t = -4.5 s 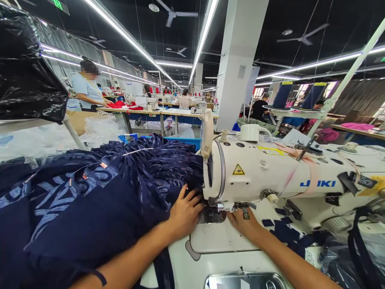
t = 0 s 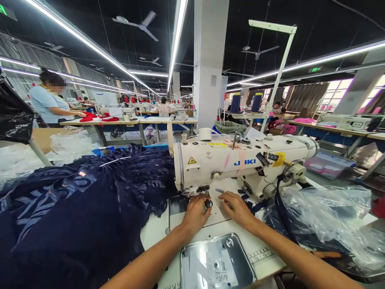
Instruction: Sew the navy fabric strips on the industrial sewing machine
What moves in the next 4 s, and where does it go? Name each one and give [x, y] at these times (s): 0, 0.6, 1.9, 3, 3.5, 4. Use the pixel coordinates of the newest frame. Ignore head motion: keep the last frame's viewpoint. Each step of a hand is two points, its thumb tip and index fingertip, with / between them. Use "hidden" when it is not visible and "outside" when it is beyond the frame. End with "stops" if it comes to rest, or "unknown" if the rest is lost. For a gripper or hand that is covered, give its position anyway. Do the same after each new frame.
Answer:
empty silver bobbin: hidden [212, 205] [222, 203] hidden hidden hidden
right hand: [223, 203]/[217, 202] [212, 204]/[209, 203] [224, 204]/[217, 200] [246, 166]/[241, 168] [233, 132]/[234, 132] [233, 126]/[235, 128]

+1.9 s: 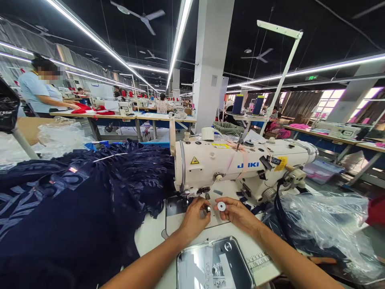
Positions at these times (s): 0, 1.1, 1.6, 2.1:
right hand: [225, 208]/[217, 203] [253, 170]/[246, 171] [236, 134]/[237, 134] [236, 128]/[238, 130]

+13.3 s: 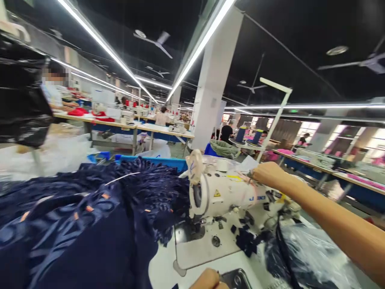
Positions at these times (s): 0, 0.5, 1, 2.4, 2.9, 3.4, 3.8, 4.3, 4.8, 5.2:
silver bobbin with navy thread: hidden hidden hidden hidden [257, 276] [249, 283] [242, 279] [236, 272] [228, 272] [220, 275]
right hand: [255, 175]/[259, 181] [257, 161]/[254, 173] [250, 170]/[251, 172] [246, 257]/[238, 230] outside/[257, 241] outside/[254, 252] outside/[247, 239] [248, 266]/[229, 233] [237, 251]/[214, 240] [231, 252]/[207, 242]

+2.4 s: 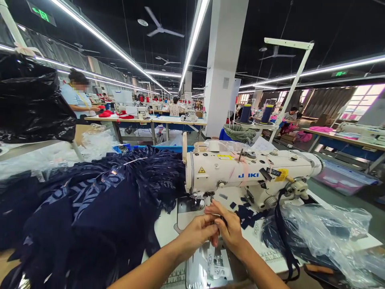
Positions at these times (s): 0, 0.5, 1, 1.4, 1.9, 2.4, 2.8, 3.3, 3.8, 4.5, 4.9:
silver bobbin with navy thread: hidden [217, 233] [209, 237] [207, 235] [205, 231] [201, 231] [195, 232] [187, 233] [180, 240] [178, 244] [180, 247]
left hand: [224, 226]/[223, 233] [220, 236]/[226, 231] [211, 237]/[217, 226] [208, 239]/[208, 229] [197, 251]/[205, 239] [193, 252]/[203, 239] [191, 246]/[198, 234] [189, 241]/[188, 225] [183, 241]/[182, 234] [181, 243]/[179, 238] [183, 246]/[185, 238]
right hand: [217, 222]/[213, 201] [227, 256]/[221, 208] [217, 273]/[216, 215] [214, 262]/[214, 206] [217, 228]/[209, 204] [212, 217]/[199, 209] [206, 217]/[194, 210] [194, 229]/[189, 219] [194, 231]/[197, 242] [194, 240]/[198, 251] [192, 244]/[195, 256]

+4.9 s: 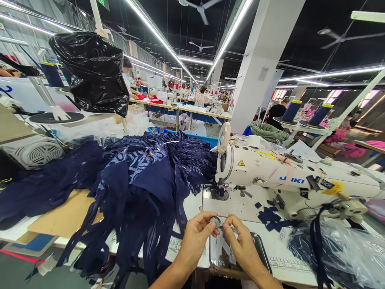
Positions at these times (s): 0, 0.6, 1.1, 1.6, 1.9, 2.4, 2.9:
silver bobbin with navy thread: [215, 222] [210, 220] [201, 214] [206, 218] [208, 219] [208, 220] [209, 226]
left hand: [220, 222]/[218, 217] [215, 219]/[209, 222] [205, 213]/[201, 215] [209, 219]/[205, 217] [209, 221]/[206, 218] [207, 221]/[205, 220] [212, 229]/[214, 220]
right hand: [224, 224]/[225, 234] [220, 234]/[217, 244] [228, 228]/[228, 240] [213, 219]/[213, 231] [214, 219]/[217, 229] [218, 219]/[222, 231] [216, 216]/[220, 227]

